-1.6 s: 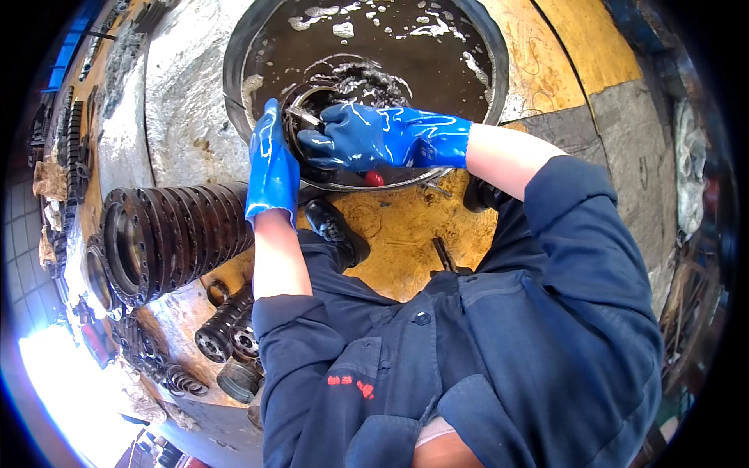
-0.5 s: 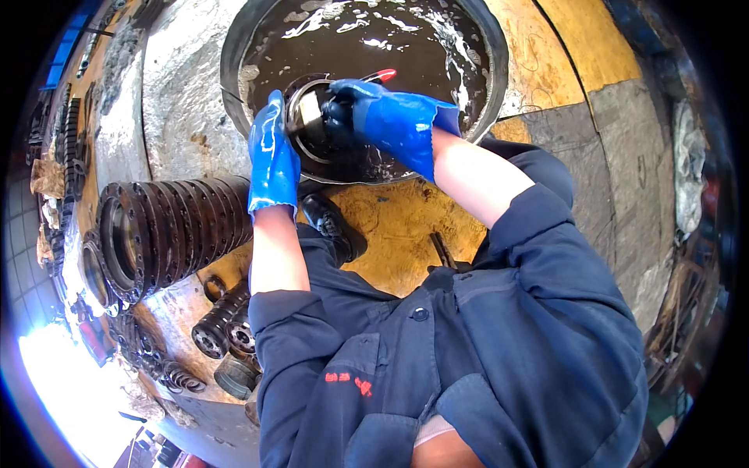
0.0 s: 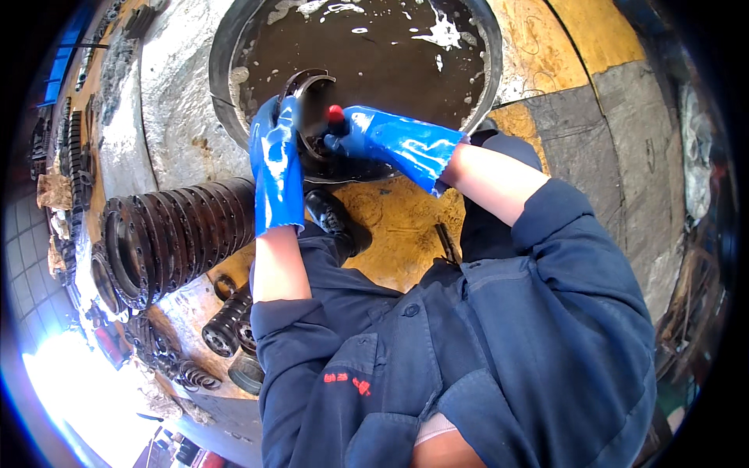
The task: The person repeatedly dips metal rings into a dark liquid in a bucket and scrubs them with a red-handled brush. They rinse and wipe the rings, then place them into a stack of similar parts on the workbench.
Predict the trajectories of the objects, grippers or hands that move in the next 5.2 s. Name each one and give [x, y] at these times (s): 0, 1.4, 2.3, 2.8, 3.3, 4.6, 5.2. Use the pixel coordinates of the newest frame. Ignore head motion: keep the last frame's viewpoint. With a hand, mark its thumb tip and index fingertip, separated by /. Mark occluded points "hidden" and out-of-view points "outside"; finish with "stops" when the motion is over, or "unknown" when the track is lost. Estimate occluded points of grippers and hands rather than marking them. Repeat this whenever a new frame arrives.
red-tipped brush: [330, 121] [351, 112] [338, 58] [336, 161] [365, 103] [335, 80] [370, 98]
left hand: [280, 120]/[284, 114] [299, 110]/[287, 108] [263, 95]/[282, 108] [266, 100]/[284, 109] [293, 111]/[279, 121] [290, 107]/[302, 100] [280, 97]/[287, 97]
right hand: [329, 145]/[331, 139] [341, 111]/[331, 128] [327, 60]/[328, 75] [329, 166]/[325, 164] [360, 107]/[350, 123] [327, 84]/[322, 70] [361, 108]/[364, 118]

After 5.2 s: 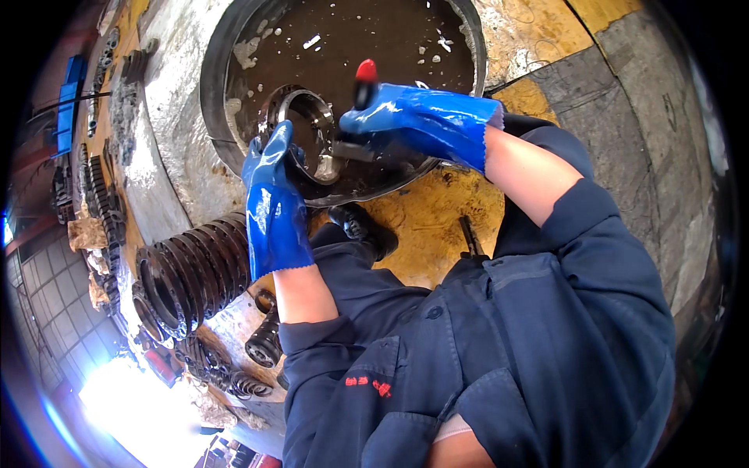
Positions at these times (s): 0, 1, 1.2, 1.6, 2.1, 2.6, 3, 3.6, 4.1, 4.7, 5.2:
flanged metal ring: [302, 135] [309, 157] [313, 157] [318, 142] [296, 134] [301, 136] [317, 127] [336, 130] [334, 132] [337, 123] [331, 135]
red-tipped brush: [359, 112] [361, 182] [373, 171] [349, 62] [369, 66] [329, 146] [363, 84] [385, 93] [355, 101] [366, 92] [372, 83]
left hand: [273, 129]/[282, 125] [260, 122]/[285, 128] [278, 122]/[293, 131] [296, 133]/[303, 130] [265, 148]/[275, 136] [295, 148]/[296, 135] [352, 149]/[339, 128] [377, 161]/[346, 133] [375, 167]/[356, 144] [385, 154]/[355, 132] [391, 154]/[353, 136]
right hand: [351, 125]/[359, 131] [358, 186]/[343, 180] [376, 175]/[364, 170] [329, 71]/[333, 79] [358, 70]/[355, 83] [334, 160]/[333, 153] [354, 96]/[365, 97] [352, 113]/[366, 112] [348, 116]/[355, 106] [357, 110]/[358, 96] [352, 106]/[355, 96]

